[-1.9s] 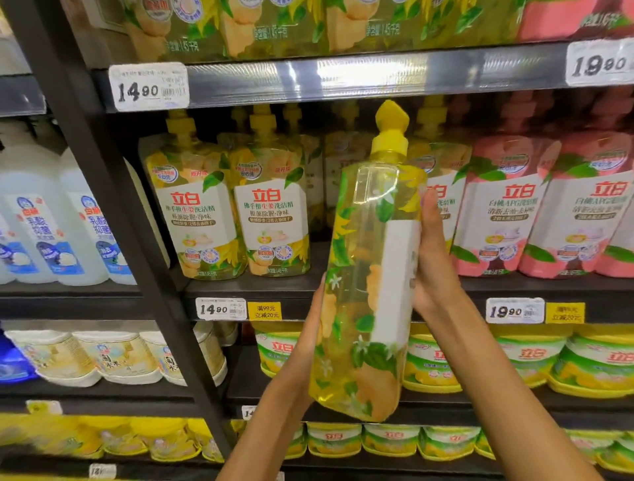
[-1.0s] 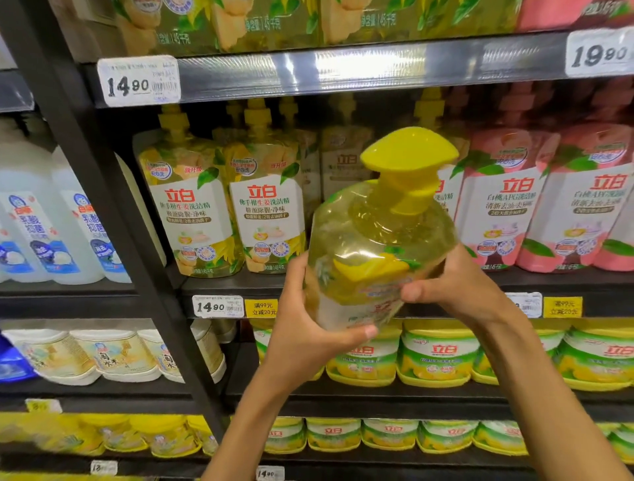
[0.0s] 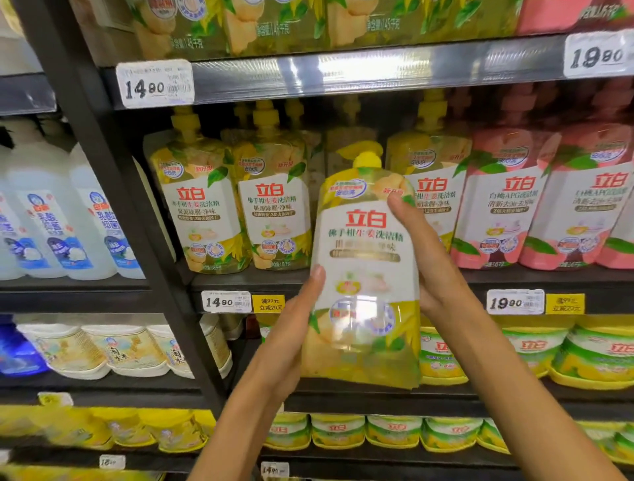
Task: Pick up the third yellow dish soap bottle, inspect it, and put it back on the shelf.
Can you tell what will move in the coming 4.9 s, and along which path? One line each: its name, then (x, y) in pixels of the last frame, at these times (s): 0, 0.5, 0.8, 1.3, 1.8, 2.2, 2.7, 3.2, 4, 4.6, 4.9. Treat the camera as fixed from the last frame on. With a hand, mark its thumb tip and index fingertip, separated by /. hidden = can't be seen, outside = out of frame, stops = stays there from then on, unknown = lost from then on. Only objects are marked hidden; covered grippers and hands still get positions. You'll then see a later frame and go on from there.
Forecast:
yellow dish soap pump bottle: (365, 270) (369, 277) (360, 261) (362, 256) (371, 259) (368, 251) (369, 267) (357, 270) (368, 253) (373, 273) (385, 262)
left hand: (318, 259)/(353, 264) (326, 257)/(366, 254) (333, 279)/(363, 266) (326, 265)/(348, 265) (338, 286)/(338, 269) (319, 282)/(331, 264) (322, 271)/(359, 276) (323, 270)/(358, 260) (361, 291)/(355, 263) (317, 280)/(364, 275) (350, 288)/(368, 279)
right hand: (383, 200)/(365, 197) (377, 211)/(365, 229) (372, 197)/(351, 203) (366, 223)/(394, 173) (385, 258)/(395, 207) (363, 256)/(396, 187) (370, 243)/(367, 196) (369, 202)/(379, 173) (383, 200)/(394, 161) (426, 186)/(384, 216) (401, 202)/(388, 187)

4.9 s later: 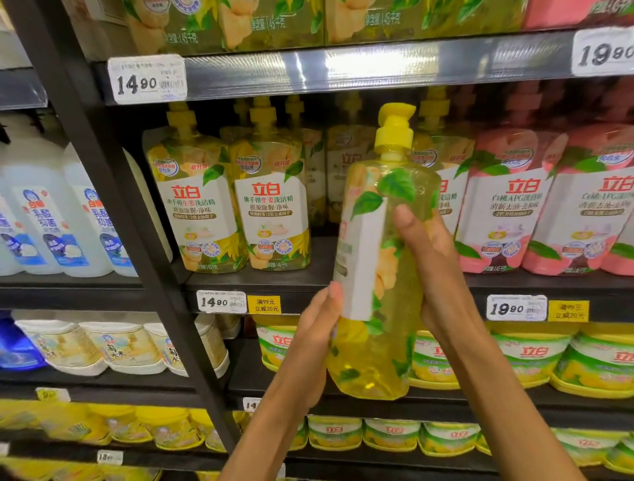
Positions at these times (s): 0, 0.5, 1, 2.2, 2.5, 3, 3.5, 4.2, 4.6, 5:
yellow dish soap pump bottle: (381, 266) (375, 265) (364, 279) (366, 280) (369, 281) (362, 252) (348, 268) (359, 273) (363, 277) (345, 250)
left hand: (344, 292)/(364, 282) (321, 272)/(357, 270) (342, 282)/(352, 279) (342, 313)/(340, 290) (342, 329)/(327, 283) (314, 316)/(297, 271) (305, 308)/(321, 299) (309, 294)/(346, 286) (321, 295)/(356, 288) (306, 297)/(327, 272)
right hand: (397, 204)/(386, 188) (427, 190)/(378, 188) (367, 211)/(360, 205) (411, 197)/(379, 196) (423, 222)/(395, 197) (435, 218)/(400, 155) (373, 136)/(352, 157) (387, 176)/(343, 184) (387, 169)/(342, 180) (415, 173)/(346, 172)

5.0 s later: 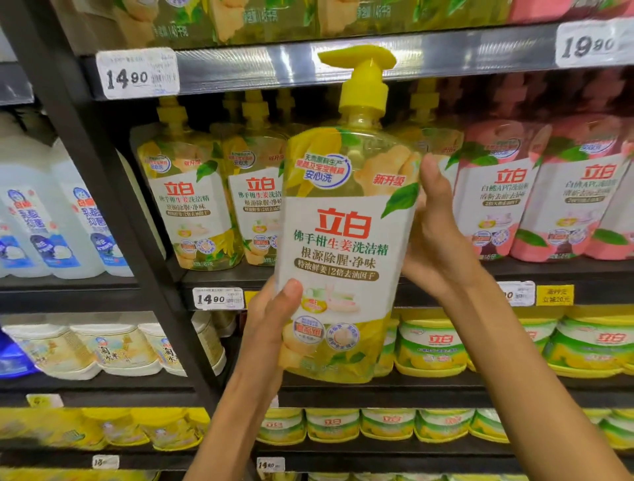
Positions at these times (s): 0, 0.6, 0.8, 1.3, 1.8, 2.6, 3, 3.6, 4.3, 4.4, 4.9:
yellow dish soap pump bottle: (344, 240) (364, 261) (363, 280) (358, 283) (354, 261) (348, 214) (343, 206) (338, 195) stops
left hand: (308, 286)/(326, 263) (318, 283)/(352, 276) (337, 297)/(361, 287) (319, 273)/(361, 264) (330, 290)/(346, 274) (332, 244)/(319, 232) (329, 235)/(315, 222) (331, 241)/(308, 220) (334, 250)/(299, 218) (334, 247)/(298, 217) (336, 253)/(305, 218)
right hand: (412, 161)/(342, 164) (384, 177)/(352, 194) (370, 199)/(348, 216) (370, 207)/(342, 225) (374, 192)/(341, 203) (366, 166)/(377, 155) (351, 165)/(375, 148) (352, 166)/(386, 130) (347, 182)/(379, 142) (347, 181)/(380, 146) (370, 166)/(387, 146)

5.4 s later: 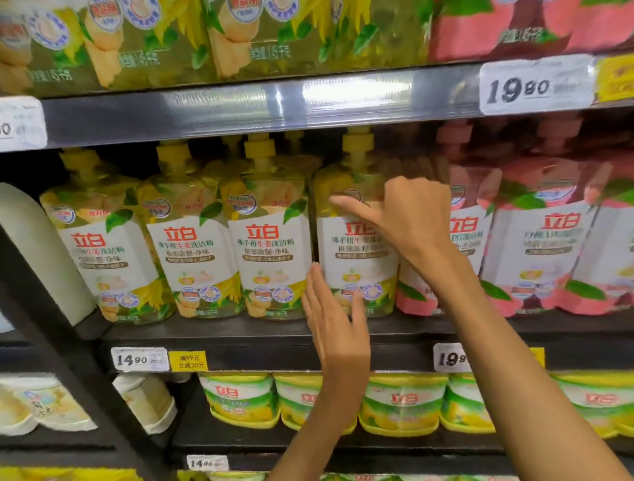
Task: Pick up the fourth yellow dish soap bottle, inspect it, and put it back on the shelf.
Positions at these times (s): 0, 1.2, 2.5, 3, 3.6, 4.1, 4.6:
yellow dish soap pump bottle: (357, 234) (366, 259) (376, 356) (404, 374) (378, 355) (403, 356) (407, 357)
left hand: (354, 286)/(313, 258) (364, 280)/(339, 267) (328, 366)/(371, 359) (308, 375)/(349, 362) (343, 380)/(365, 353) (382, 467)/(400, 389) (333, 393)/(353, 362)
right hand: (331, 195)/(397, 212) (353, 212)/(384, 166) (410, 248)/(377, 248) (396, 262)/(396, 270) (396, 274)/(374, 255) (444, 248)/(401, 251) (483, 250)/(387, 236)

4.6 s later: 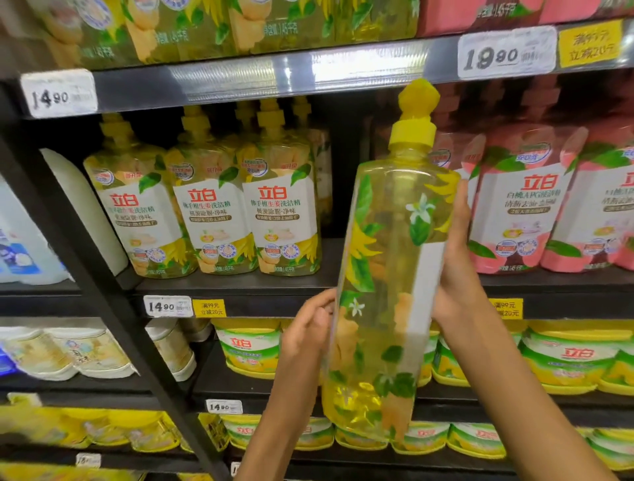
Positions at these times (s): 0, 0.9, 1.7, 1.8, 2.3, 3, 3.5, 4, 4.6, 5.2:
yellow dish soap pump bottle: (389, 283) (390, 279) (381, 253) (385, 255) (395, 249) (388, 264) (384, 262) (372, 275) (375, 297) (381, 291)
left hand: (329, 310)/(348, 296) (357, 310)/(370, 290) (337, 280)/(364, 266) (333, 275)/(364, 264) (363, 289)/(377, 262) (373, 313)/(360, 281) (371, 332)/(338, 275) (383, 364)/(356, 297) (344, 299)/(364, 294) (349, 303)/(362, 294)
right hand: (448, 188)/(377, 188) (444, 177)/(389, 184) (440, 174)/(406, 162) (442, 175)/(384, 167) (396, 195)/(413, 160) (401, 215)/(417, 176) (402, 314)/(395, 207) (386, 267)/(390, 212) (376, 227)/(358, 236) (390, 214)/(361, 225)

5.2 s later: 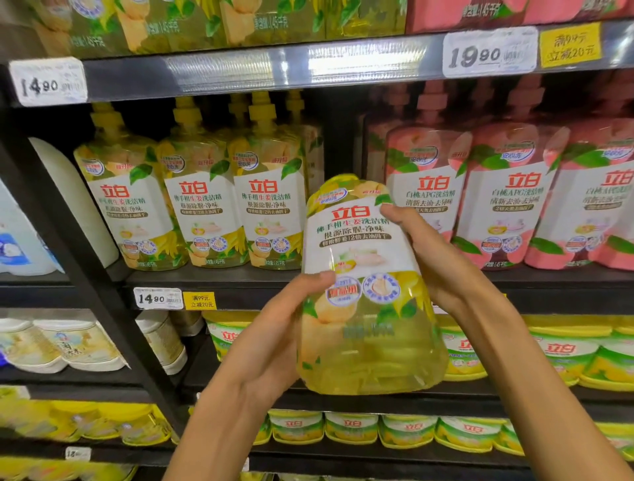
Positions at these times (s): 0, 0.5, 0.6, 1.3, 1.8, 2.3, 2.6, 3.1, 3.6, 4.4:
yellow dish soap pump bottle: (367, 283) (369, 254) (375, 245) (367, 247) (358, 267) (357, 233) (374, 240) (366, 239) (364, 254) (369, 264)
left hand: (334, 294)/(348, 286) (361, 299)/(350, 262) (353, 284)/(351, 261) (331, 267)/(335, 240) (330, 285)/(359, 275) (370, 321)/(337, 258) (360, 313)/(326, 263) (361, 305)/(338, 260) (324, 279)/(341, 261) (332, 262)/(347, 261)
right hand: (376, 208)/(349, 218) (386, 191)/(372, 186) (395, 191)/(394, 172) (365, 192)/(381, 166) (372, 188)/(354, 197) (357, 250)/(382, 153) (375, 269)/(389, 190) (377, 239)/(382, 182) (394, 209)/(357, 194) (396, 192)/(373, 187)

